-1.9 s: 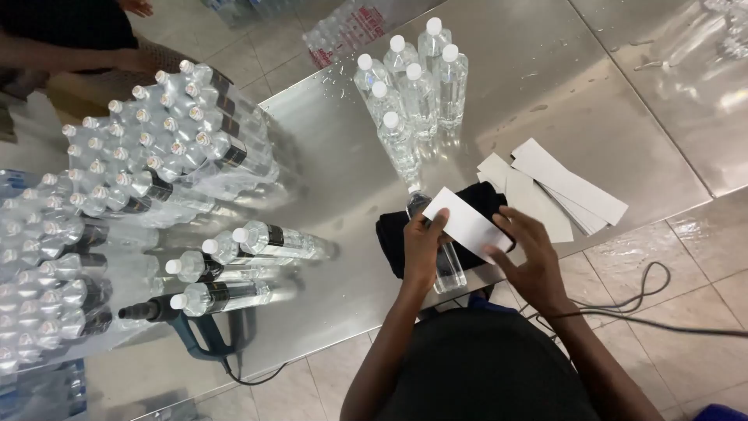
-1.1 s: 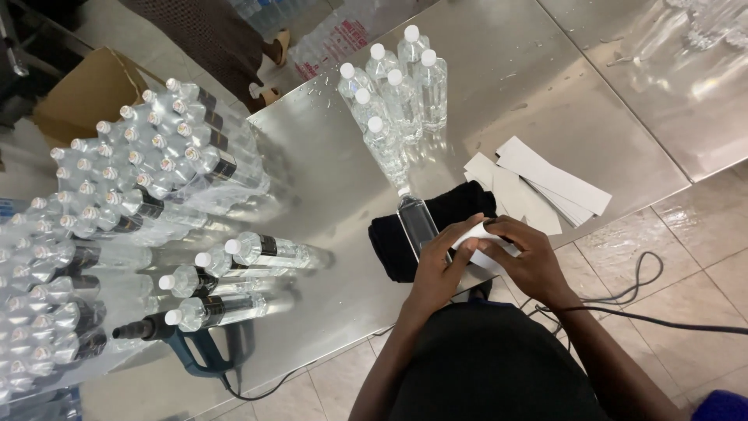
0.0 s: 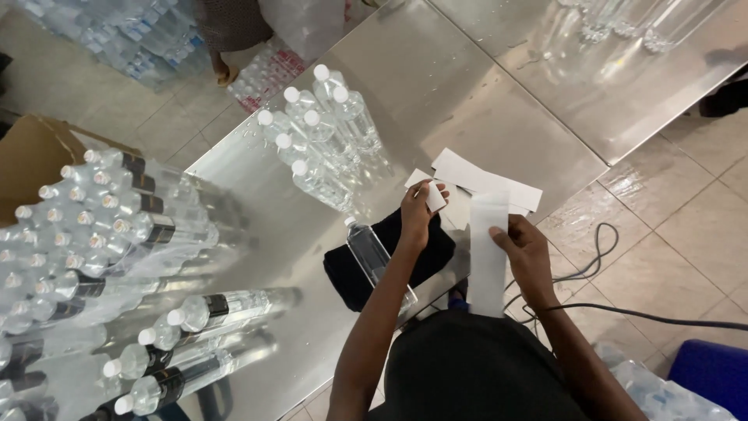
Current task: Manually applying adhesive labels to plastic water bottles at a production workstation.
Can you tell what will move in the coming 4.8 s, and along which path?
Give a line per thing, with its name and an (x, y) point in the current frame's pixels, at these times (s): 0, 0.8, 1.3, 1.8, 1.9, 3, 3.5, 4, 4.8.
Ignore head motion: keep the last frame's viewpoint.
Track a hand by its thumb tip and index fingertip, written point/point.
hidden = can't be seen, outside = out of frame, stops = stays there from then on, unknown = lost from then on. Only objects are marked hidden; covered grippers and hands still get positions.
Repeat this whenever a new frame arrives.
black adhesive label with white back: (489, 250) (463, 220) (458, 234) (435, 242) (438, 239) (464, 203) (458, 201) (483, 204) (499, 220)
white backing paper piece: hidden hidden hidden hidden hidden hidden (431, 203) (446, 206) (430, 206)
left hand: (426, 184)/(432, 181) (466, 243)/(453, 218) (437, 249)/(444, 242) (382, 238)/(390, 237) (375, 235)/(379, 233) (432, 224)/(437, 217) (416, 220)/(423, 218) (421, 229)/(437, 214) (426, 218)/(435, 211)
right hand: (494, 228)/(491, 218) (466, 226)/(463, 229) (460, 249)/(453, 235) (457, 239)/(439, 245) (471, 235)/(456, 240) (475, 213)/(459, 220) (534, 219)/(461, 216) (479, 214)/(471, 209) (539, 229)/(497, 201)

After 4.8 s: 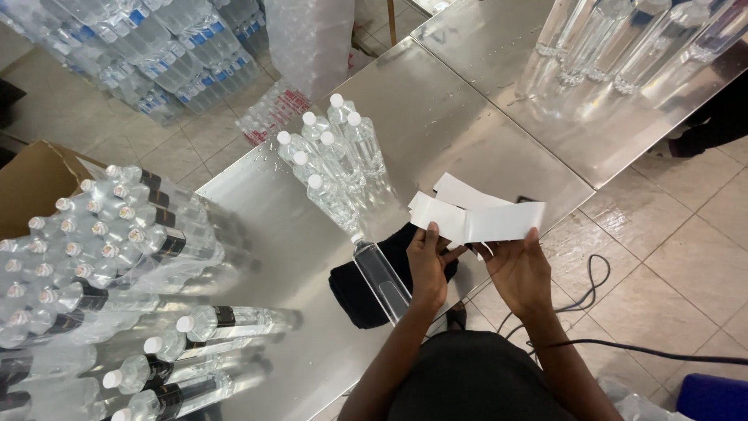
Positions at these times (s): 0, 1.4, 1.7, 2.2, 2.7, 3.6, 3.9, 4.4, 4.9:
black adhesive label with white back: (503, 222) (499, 206) (517, 205) (522, 208) (509, 187) (431, 324) (388, 284) (372, 262) (370, 254)
white backing paper piece: (436, 216) (483, 255) (483, 255) (483, 255) (483, 255) hidden hidden hidden hidden
left hand: (435, 222)/(442, 217) (461, 220)/(468, 206) (460, 210)/(470, 207) (474, 221)/(475, 218) (501, 222)/(485, 200) (380, 306)/(408, 296) (396, 317)/(382, 292) (357, 267)/(357, 273) (351, 261)/(344, 269)
right hand: (541, 226)/(501, 204) (492, 214)/(490, 206) (510, 221)/(507, 210) (523, 212)/(522, 198) (527, 230)/(516, 206) (428, 307)/(428, 299) (399, 267)/(400, 275) (387, 246)/(391, 249) (379, 244)/(388, 231)

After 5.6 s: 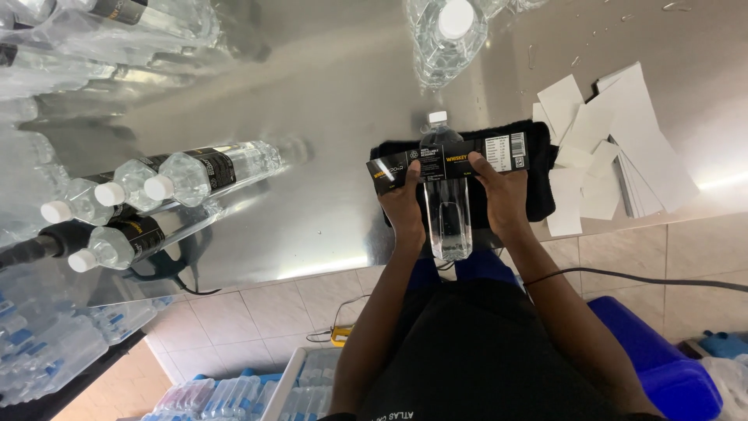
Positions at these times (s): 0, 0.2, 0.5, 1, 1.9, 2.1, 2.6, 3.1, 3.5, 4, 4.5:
clear water bottle with white cap: (445, 192) (445, 192) (445, 192) (464, 231) (391, 392) (382, 358) (430, 349) outside outside (223, 322) (194, 257)
black adhesive label with white back: (446, 160) (445, 160) (447, 160) (468, 232) outside (378, 396) (397, 354) outside outside (225, 333) (202, 267)
left hand: (418, 164)/(403, 159) (417, 164)/(402, 159) (429, 157)/(413, 157) (438, 191)/(424, 172) (350, 295)/(350, 246) (363, 272)/(339, 250) (375, 374)/(307, 267) outside outside (263, 297)/(208, 287) (234, 229)/(163, 258)
right hand: (469, 150)/(483, 134) (466, 152)/(483, 134) (459, 153)/(475, 145) (496, 210)/(532, 187) outside outside/(414, 379) (382, 322)/(398, 270) (350, 361)/(338, 323) (329, 395)/(270, 372) (355, 240)/(327, 203) (296, 215)/(284, 139)

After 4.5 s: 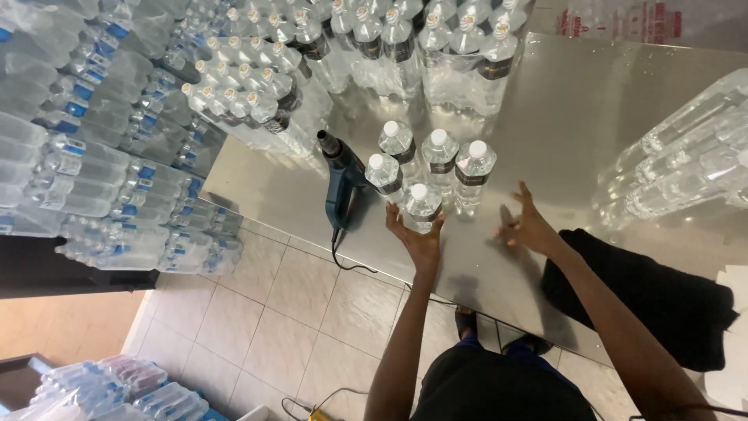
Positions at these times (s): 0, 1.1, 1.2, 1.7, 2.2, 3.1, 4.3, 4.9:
clear water bottle with white cap: (422, 209) (413, 186) (410, 184) (419, 185) stops
black adhesive label with white back: (423, 219) (415, 192) (412, 189) (424, 185) stops
clear water bottle with white cap: (678, 187) (678, 187) (678, 187) (674, 190) (665, 307) (633, 304) (618, 311) (635, 300)
folded black cloth: (638, 299) (638, 299) (638, 299) (638, 299) (624, 287) (627, 294) (618, 283) (616, 288)
left hand: (446, 214)/(386, 202) (432, 192)/(374, 194) (428, 192)/(370, 195) (563, 281)/(518, 245) (598, 249)/(595, 227) (607, 256)/(595, 259) (637, 265)/(613, 244) (600, 262)/(554, 248)
right hand: (493, 234)/(523, 182) (540, 240)/(554, 210) (580, 248)/(597, 223) (646, 189)/(719, 187) (639, 310)/(673, 293) (649, 312)/(658, 305) (632, 253)/(637, 259) (665, 315)/(664, 301)

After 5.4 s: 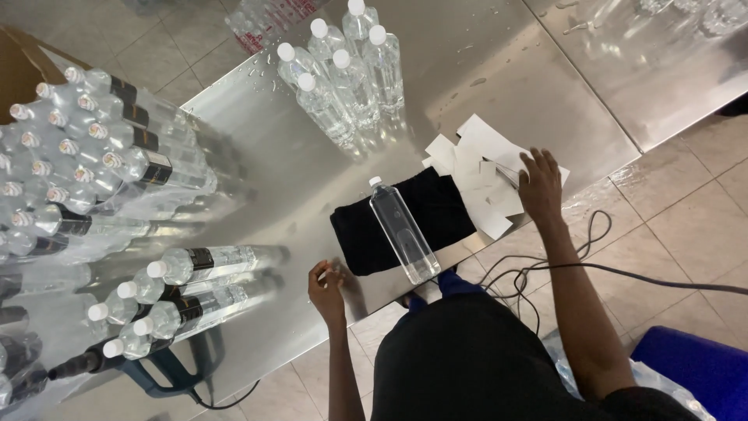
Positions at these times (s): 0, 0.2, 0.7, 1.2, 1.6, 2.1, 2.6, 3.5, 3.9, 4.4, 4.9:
black adhesive label with white back: (510, 150) (502, 156) (448, 197) (390, 237) (417, 253) (425, 240) (436, 242) (517, 197) (517, 159) (524, 201) (508, 193)
left hand: (327, 271)/(324, 262) (340, 264)/(338, 255) (425, 247)/(417, 225) (385, 230)/(369, 208) (384, 224)/(380, 206) (415, 229)/(413, 209) (417, 221)/(419, 206) (469, 160)/(443, 139) (513, 192)/(510, 170) (500, 218)/(505, 198) (438, 198)/(447, 197)
right hand: (522, 172)/(520, 154) (521, 165)/(529, 146) (479, 212)/(476, 199) (402, 239)/(399, 232) (410, 247)/(410, 238) (426, 230)/(423, 217) (438, 229)/(424, 221) (547, 184)/(551, 182) (539, 176)/(526, 164) (510, 213)/(506, 200) (572, 185)/(504, 186)

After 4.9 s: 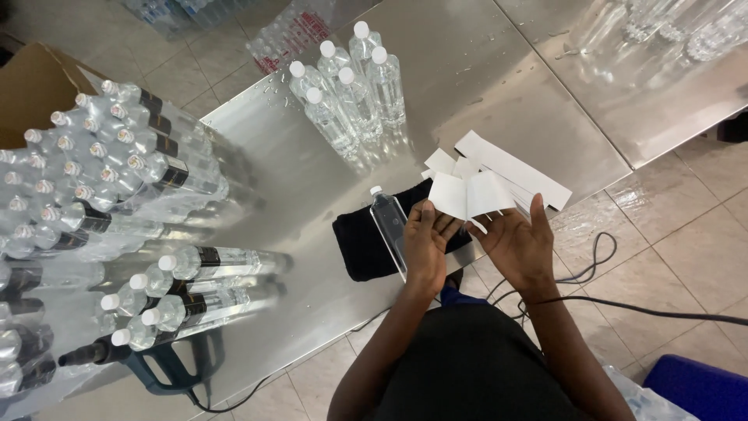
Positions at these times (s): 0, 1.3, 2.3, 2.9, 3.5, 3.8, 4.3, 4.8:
black adhesive label with white back: (487, 195) (492, 199) (499, 191) (523, 184) (536, 188) (556, 186) (553, 174) (486, 184)
left hand: (427, 202)/(436, 202) (451, 207)/(456, 196) (442, 191)/(447, 177) (486, 202)/(496, 196) (473, 178)/(477, 174) (456, 173)/(460, 169) (496, 178)/(490, 164) (477, 219)/(460, 192)
right hand: (548, 190)/(485, 190) (509, 195)/(502, 190) (500, 194)/(488, 187) (515, 190)/(507, 186) (539, 182)/(522, 194) (555, 189)/(550, 198) (568, 174)/(557, 169) (482, 197)/(465, 177)

